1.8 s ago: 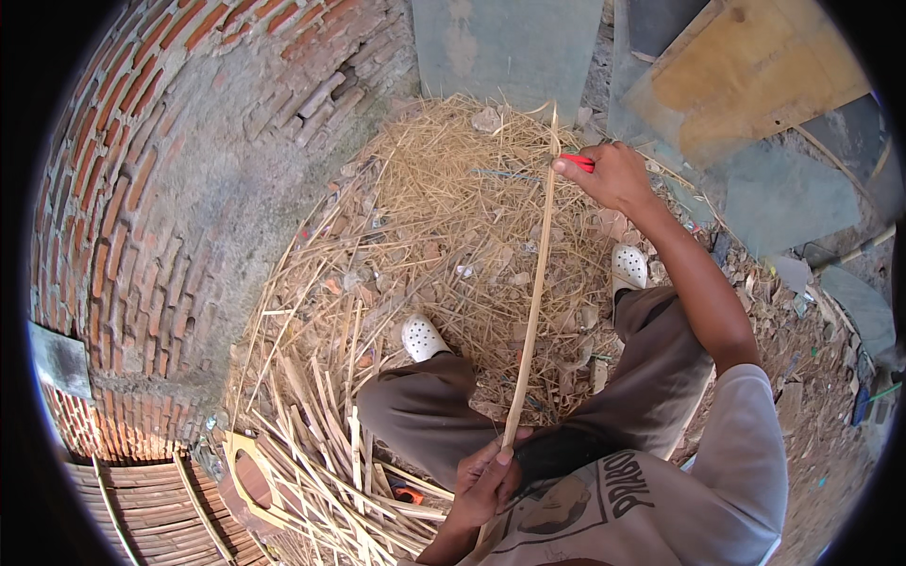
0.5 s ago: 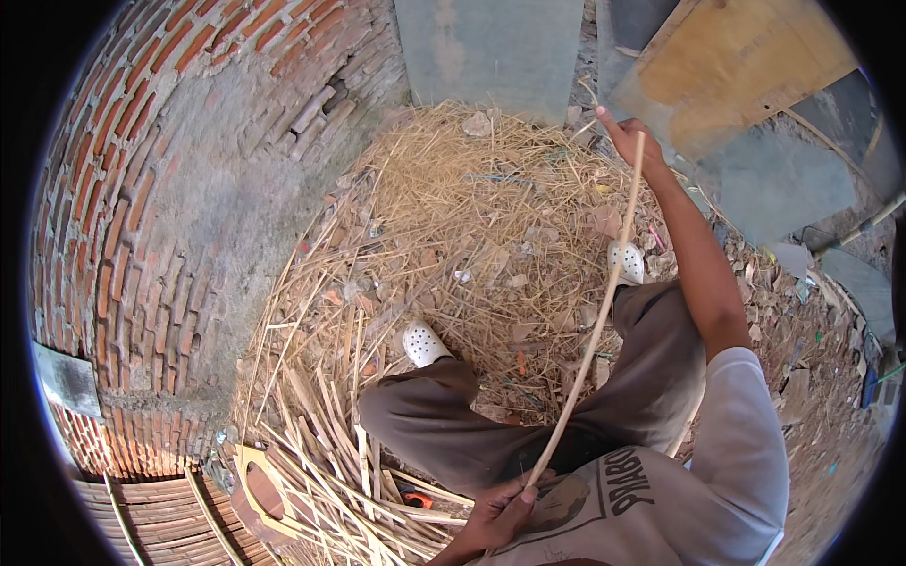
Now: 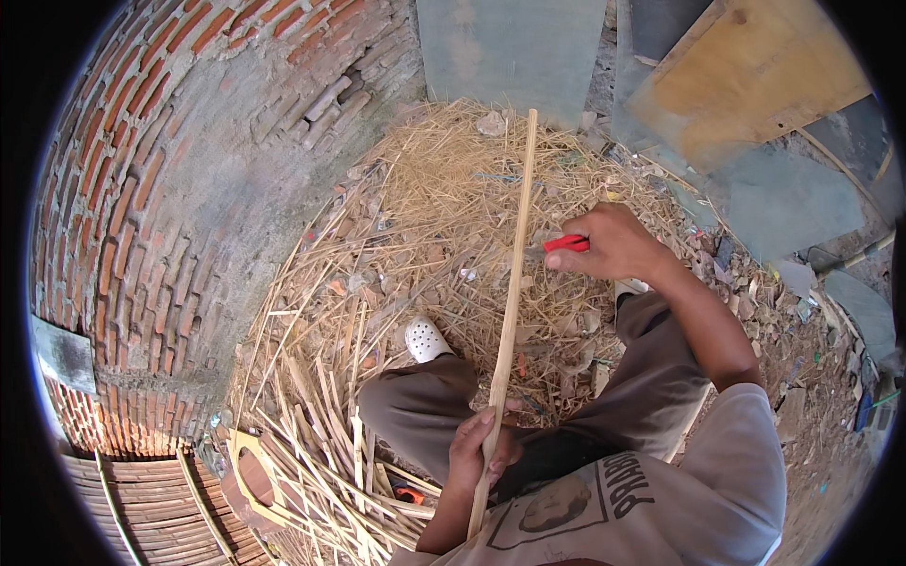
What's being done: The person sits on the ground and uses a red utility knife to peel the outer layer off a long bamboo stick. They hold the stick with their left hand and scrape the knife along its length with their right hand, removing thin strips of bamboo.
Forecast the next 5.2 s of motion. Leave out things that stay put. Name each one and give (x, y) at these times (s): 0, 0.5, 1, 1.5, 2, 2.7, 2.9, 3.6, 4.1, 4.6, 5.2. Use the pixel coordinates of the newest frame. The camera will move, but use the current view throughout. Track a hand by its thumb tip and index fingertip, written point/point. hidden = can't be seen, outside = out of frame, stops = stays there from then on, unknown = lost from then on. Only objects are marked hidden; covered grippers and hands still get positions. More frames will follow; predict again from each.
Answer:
long bamboo stick: (511, 311) (504, 306) (545, 322) (500, 313) (506, 323) (532, 331) (515, 324) (576, 330) (506, 312) (509, 321) (537, 333)
red utility knife: (565, 245) (531, 286) (593, 160) (533, 274) (534, 284) (574, 184) (541, 283) (540, 275) (538, 268) (544, 222) (587, 153)
left hand: (485, 412)/(517, 400) (481, 400)/(511, 383) (505, 429)/(527, 409) (488, 411)/(506, 392) (494, 424)/(507, 402) (509, 438)/(518, 414) (500, 435)/(508, 409) (520, 469)/(540, 447) (480, 428)/(511, 409) (485, 434)/(509, 414) (505, 449)/(526, 430)
right hand: (548, 267)/(586, 254) (514, 307)/(560, 275) (568, 164)/(607, 185) (517, 303)/(560, 279) (519, 293)/(565, 272) (552, 190)/(594, 205) (522, 307)/(566, 286) (614, 129)/(634, 167) (521, 289)/(562, 253) (518, 247)/(562, 231) (565, 155)/(601, 168)

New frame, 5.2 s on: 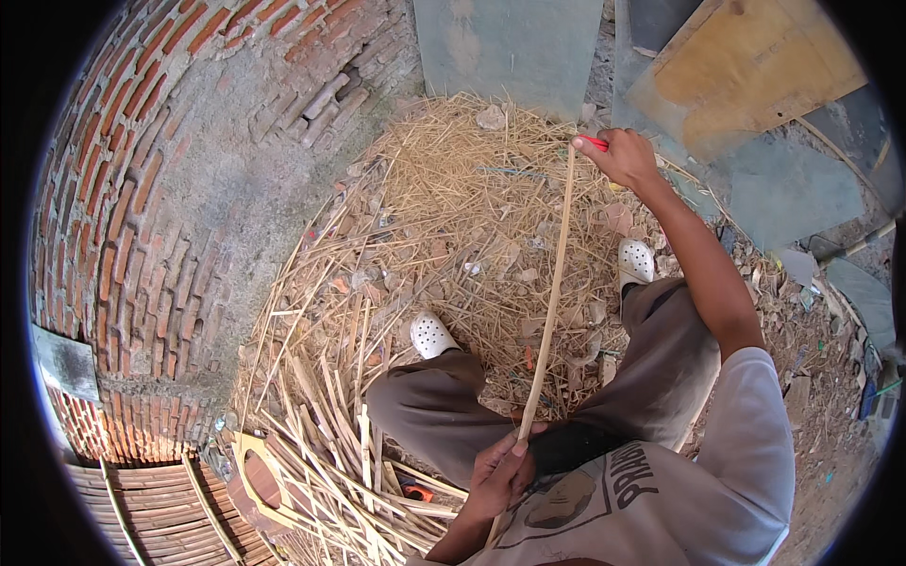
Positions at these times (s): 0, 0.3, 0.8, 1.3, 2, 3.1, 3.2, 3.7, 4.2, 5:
long bamboo stick: (549, 323) (555, 316) (556, 309) (564, 314) (504, 290) (543, 317) (603, 317) (526, 292) (527, 301) (540, 317)
red utility knife: (593, 143) (595, 152) (597, 169) (614, 132) (536, 268) (583, 137) (580, 152) (557, 258) (557, 219) (636, 139)
left hand: (519, 442)/(540, 422) (518, 449)/(544, 430) (522, 444)/(544, 422) (533, 456)/(555, 436) (480, 401)/(518, 388) (511, 438)/(546, 429) (531, 464)/(565, 458) (498, 404)/(531, 409) (506, 412)/(528, 428) (509, 446)/(527, 458)
right hand: (572, 144)/(607, 158) (635, 119)/(650, 156) (580, 179)/(617, 180) (594, 129)/(622, 148) (527, 299)/(564, 264) (564, 139)/(597, 154) (607, 111)/(629, 142) (542, 286)/(582, 254) (538, 244)/(580, 222) (607, 129)/(636, 161)

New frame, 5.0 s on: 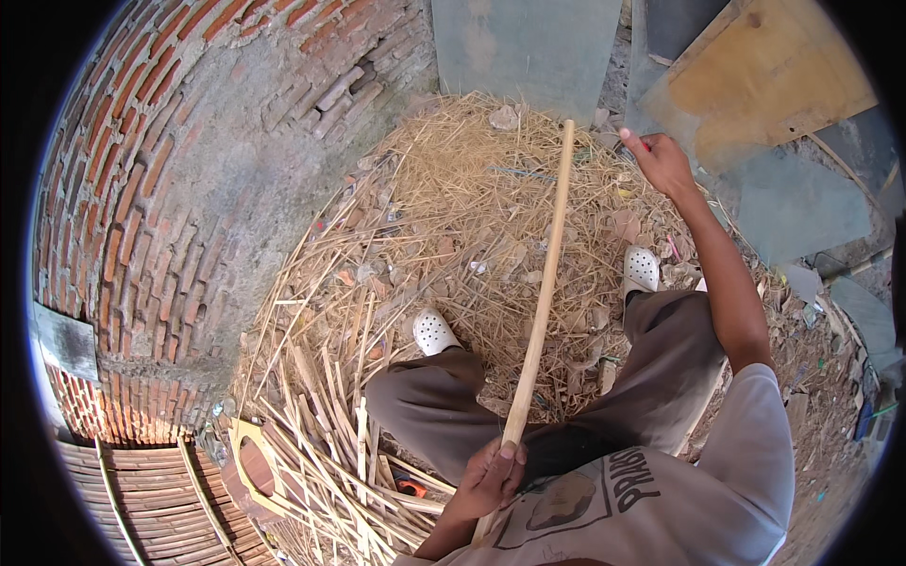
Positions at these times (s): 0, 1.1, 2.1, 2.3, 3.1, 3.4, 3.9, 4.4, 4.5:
long bamboo stick: (541, 320) (585, 324) (549, 320) (575, 320) (544, 303) (563, 313) (518, 302) (531, 291) (531, 292)
red utility knife: (644, 146) (648, 142) (602, 144) (600, 153) (585, 196) (623, 142) (609, 181) (562, 248) (563, 239)
left hand: (504, 447)/(522, 459) (536, 462)/(537, 467) (526, 444)/(527, 448) (530, 458)/(538, 461) (520, 439)/(517, 408) (530, 448)/(529, 417) (499, 423)/(517, 404) (504, 423)/(525, 401) (504, 424)/(526, 400)
right hand: (616, 135)/(643, 168) (622, 129)/(645, 163) (575, 147)/(609, 167) (631, 116)/(651, 153) (562, 212)/(605, 213) (598, 141)/(629, 166) (586, 184)/(619, 207) (539, 273)/(579, 249) (542, 268)/(582, 241)

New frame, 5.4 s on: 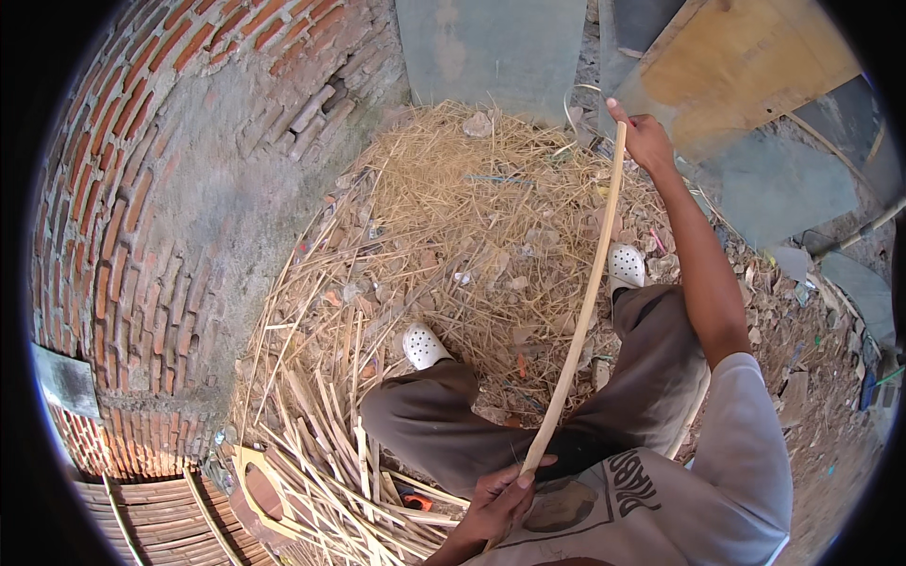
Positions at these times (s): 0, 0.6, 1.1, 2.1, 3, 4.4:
long bamboo stick: (583, 325) (505, 305) (491, 311) (493, 326) (495, 338) (506, 314)
red utility knife: (543, 227) (546, 213) (527, 259) (517, 249) (571, 182) (562, 216)
left hand: (526, 475)/(548, 455) (487, 451)/(500, 422) (484, 445)/(495, 416) (487, 454)/(495, 426) (490, 459)/(505, 436) (482, 447)/(516, 437)
right hand: (604, 104)/(628, 146) (520, 231)/(561, 228) (510, 282)/(546, 260) (499, 276)/(545, 257) (547, 186)/(584, 205) (545, 206)/(578, 217)

